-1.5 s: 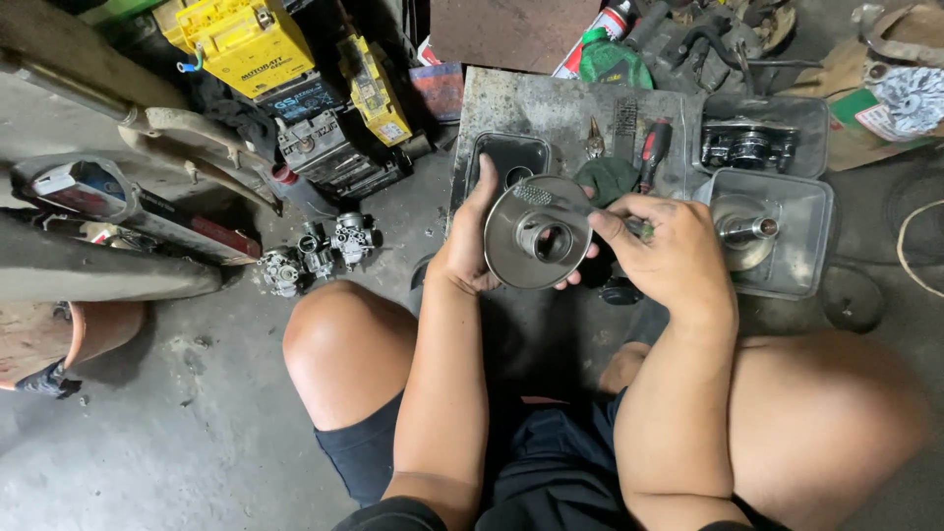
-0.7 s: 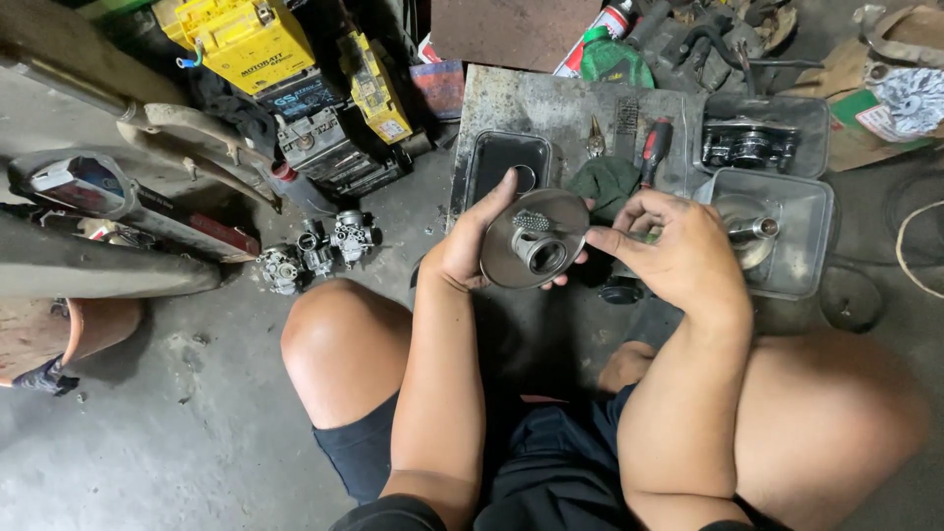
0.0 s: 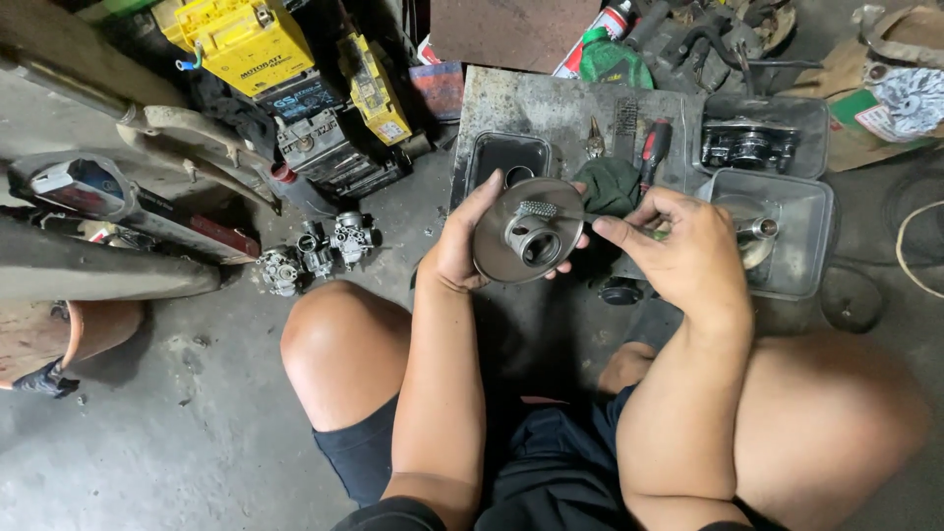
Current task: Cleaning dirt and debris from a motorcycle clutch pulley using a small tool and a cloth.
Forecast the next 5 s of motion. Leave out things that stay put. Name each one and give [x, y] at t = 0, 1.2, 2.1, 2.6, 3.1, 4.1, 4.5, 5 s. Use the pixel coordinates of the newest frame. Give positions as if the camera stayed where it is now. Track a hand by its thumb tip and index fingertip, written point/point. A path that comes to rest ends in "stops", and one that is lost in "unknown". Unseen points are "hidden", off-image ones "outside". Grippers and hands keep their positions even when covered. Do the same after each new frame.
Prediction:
metal clutch pulley half: [528, 232] [470, 183] [473, 177] [454, 173] [459, 171] [466, 168] [478, 169] [456, 170]
gray toothbrush: [590, 218] [564, 220] [549, 230] [527, 225] [552, 199] [547, 216] [540, 217] [537, 228]
left hand: [495, 164]/[570, 189] [406, 151]/[480, 108] [404, 147]/[470, 109] [398, 168]/[442, 101] [402, 169]/[437, 106] [435, 177]/[432, 110] [452, 179]/[451, 113] [412, 171]/[421, 113]
right hand: [598, 228]/[632, 235] [576, 222]/[598, 225] [560, 237]/[579, 244] [540, 238]/[546, 241] [564, 216]/[567, 226] [565, 233]/[569, 243] [548, 234]/[558, 259] [558, 251]/[559, 278]

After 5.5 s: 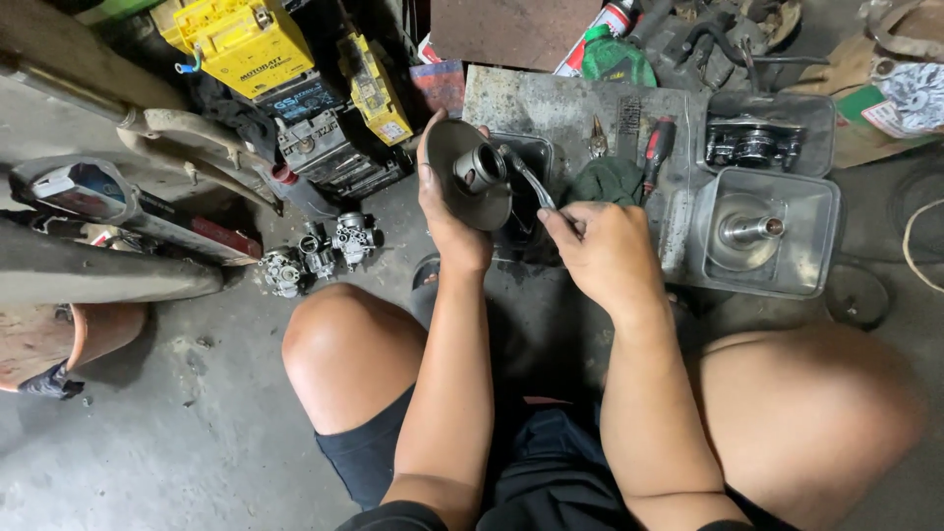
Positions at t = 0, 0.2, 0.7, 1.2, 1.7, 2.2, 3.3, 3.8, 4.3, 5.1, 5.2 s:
metal clutch pulley half: [469, 174] [460, 170] [475, 176] [477, 176] [478, 182] [474, 174] [482, 167] [487, 170] [470, 163] [490, 174] [490, 176]
gray toothbrush: [541, 195] [549, 211] [540, 201] [574, 170] [542, 209] [526, 214] [543, 214] [562, 194] [548, 221] [552, 213] [552, 215]
left hand: [419, 168]/[433, 116] [408, 165]/[428, 115] [412, 156]/[444, 120] [403, 147]/[465, 117] [412, 148]/[469, 133] [422, 138]/[458, 122] [517, 183]/[445, 124] [526, 189]/[450, 129] [488, 182]/[428, 122] [420, 142]/[480, 125] [418, 141]/[480, 122]
right hand: [549, 217]/[558, 236] [565, 239]/[567, 258] [546, 226]/[553, 229] [592, 189]/[577, 201] [557, 213]/[557, 212] [538, 224]/[538, 227] [558, 227]/[558, 234] [577, 213]/[578, 218] [574, 233]/[569, 230] [574, 218]/[576, 219] [575, 221]/[578, 219]

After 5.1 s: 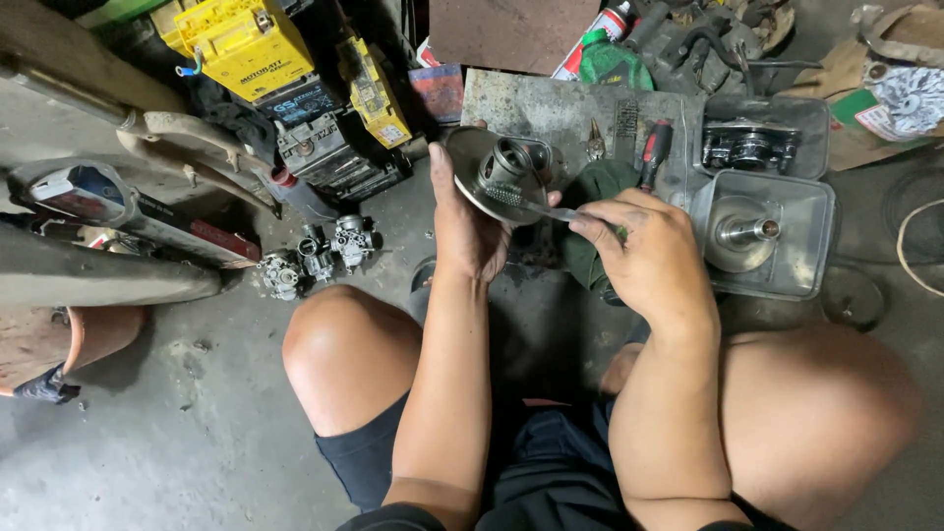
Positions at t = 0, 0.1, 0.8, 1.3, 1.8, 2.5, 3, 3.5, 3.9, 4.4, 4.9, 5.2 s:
metal clutch pulley half: [494, 174] [494, 176] [497, 182] [500, 186] [502, 185] [511, 185] [493, 180] [487, 183] [488, 186] [519, 204] [547, 232] [567, 223]
gray toothbrush: [556, 212] [556, 214] [563, 227] [564, 211] [568, 204] [560, 200] [556, 213] [567, 211] [562, 222] [619, 153] [561, 190] [586, 180]
left hand: [425, 142]/[484, 125] [422, 141]/[484, 123] [420, 144]/[501, 127] [428, 139]/[510, 133] [436, 137]/[499, 131] [461, 138]/[502, 126] [430, 143]/[480, 127] [414, 145]/[488, 133] [413, 148]/[494, 136] [463, 150]/[527, 146] [518, 179]/[551, 192] [513, 163]/[573, 184]
right hand: [578, 217]/[579, 218] [579, 220]/[581, 218] [587, 228]/[583, 227] [587, 216]/[583, 212] [588, 213]/[585, 211] [574, 215]/[569, 213] [581, 223]/[577, 222] [588, 215]/[585, 213] [584, 223]/[583, 219] [558, 241]/[601, 164] [534, 296]/[591, 131] [549, 262]/[630, 124]

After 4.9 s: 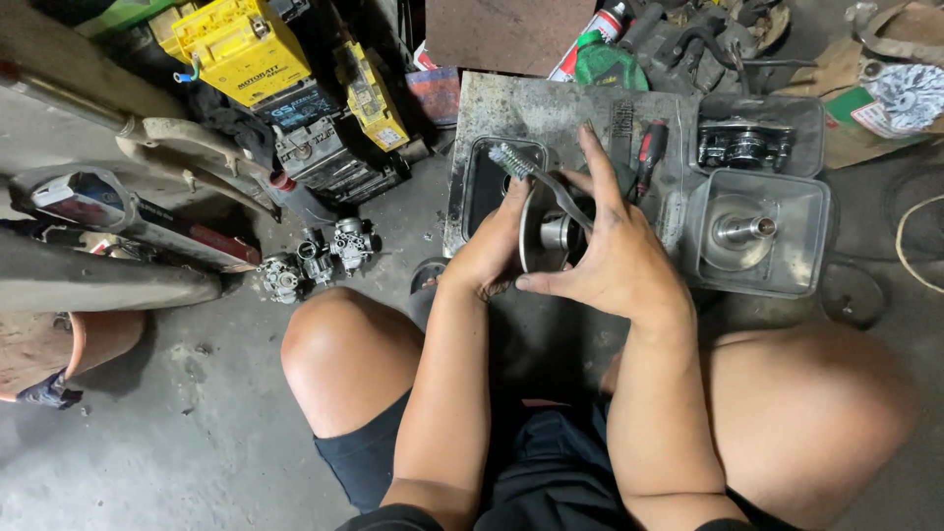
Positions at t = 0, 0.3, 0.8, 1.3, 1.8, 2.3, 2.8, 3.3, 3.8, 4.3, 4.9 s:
metal clutch pulley half: [544, 232] [565, 223] [574, 218] [517, 181] [502, 172] [496, 172] [491, 170] [487, 177] [496, 183] [510, 208] [476, 184]
gray toothbrush: [558, 190] [583, 180] [600, 170] [577, 191] [560, 198] [562, 199] [554, 215] [563, 225] [559, 234] [584, 201] [569, 224]
left hand: [515, 179]/[549, 192] [510, 163]/[571, 184] [583, 298]/[582, 159] [553, 227]/[495, 122] [572, 222]/[463, 116] [486, 207]/[472, 115] [450, 182]/[479, 118] [429, 194]/[479, 115] [469, 232]/[484, 117] [442, 185]/[533, 148] [457, 223]/[480, 120]
right hand: [532, 296]/[587, 131] [547, 261]/[626, 124] [570, 247]/[629, 134] [591, 200]/[581, 197] [580, 213]/[570, 203] [572, 207]/[565, 197] [568, 223]/[567, 218] [582, 233]/[580, 229] [575, 242]/[575, 241] [596, 207]/[593, 211] [581, 234]/[580, 249]

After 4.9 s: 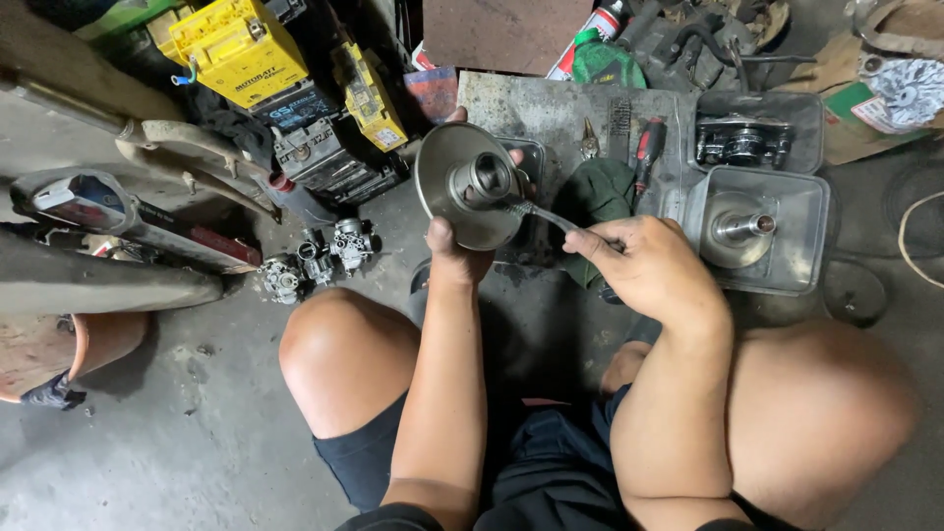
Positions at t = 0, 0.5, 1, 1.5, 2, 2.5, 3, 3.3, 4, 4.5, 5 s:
metal clutch pulley half: [470, 184] [494, 175] [500, 184] [513, 221] [486, 193] [487, 175] [492, 175] [488, 172] [474, 175] [466, 188] [482, 193]
gray toothbrush: [563, 224] [588, 194] [575, 203] [566, 198] [582, 210] [559, 230] [542, 213] [550, 189] [571, 196] [573, 208] [581, 214]
left hand: [451, 224]/[474, 121] [544, 233]/[454, 114] [503, 231]/[467, 116] [446, 190]/[550, 169] [419, 196]/[498, 128] [473, 209]/[475, 117] [531, 237]/[448, 110] [540, 224]/[443, 113] [491, 232]/[429, 109] [424, 224]/[472, 147] [467, 217]/[496, 127]
right hand: [576, 234]/[575, 249] [609, 223]/[594, 190] [594, 222]/[582, 197] [585, 213]/[573, 190] [609, 230]/[596, 215] [589, 246]/[570, 229] [569, 233]/[552, 213] [580, 215]/[565, 194] [597, 215]/[581, 198] [601, 222]/[584, 212] [602, 224]/[591, 212]

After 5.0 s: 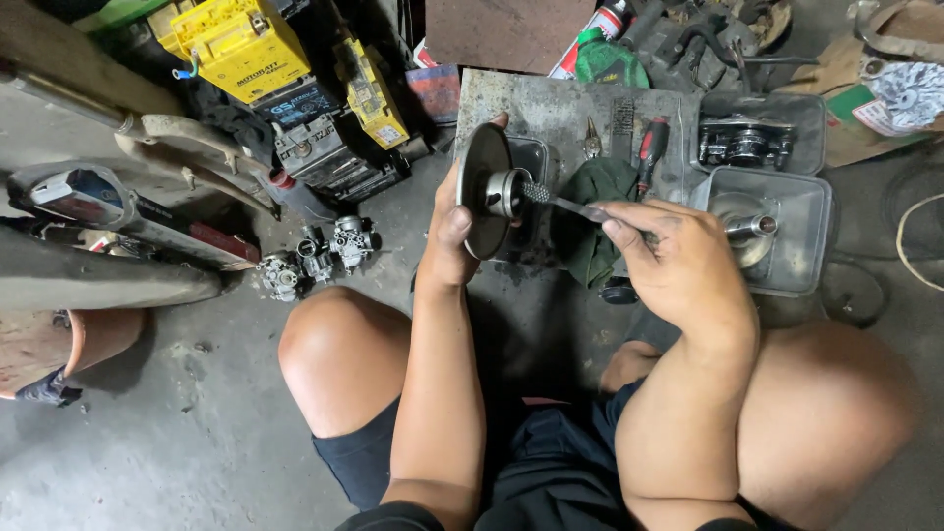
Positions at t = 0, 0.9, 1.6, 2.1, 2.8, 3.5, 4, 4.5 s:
metal clutch pulley half: [488, 190] [469, 165] [471, 169] [491, 181] [500, 190] [506, 187] [480, 172] [493, 164]
gray toothbrush: [587, 212] [587, 211] [548, 223] [582, 212] [584, 202] [578, 213] [568, 206] [545, 218]
left hand: [473, 214]/[502, 124] [475, 181]/[448, 115] [467, 180]/[448, 112] [462, 173]/[500, 131] [487, 182]/[505, 136] [513, 202]/[504, 134] [471, 172]/[464, 119] [518, 178]/[455, 114]
right hand: [608, 222]/[597, 211] [612, 223]/[606, 214] [560, 227]/[563, 219] [604, 213]/[606, 240] [591, 206]/[610, 205] [604, 215]/[597, 224] [586, 227]/[580, 221] [554, 235]/[552, 217]

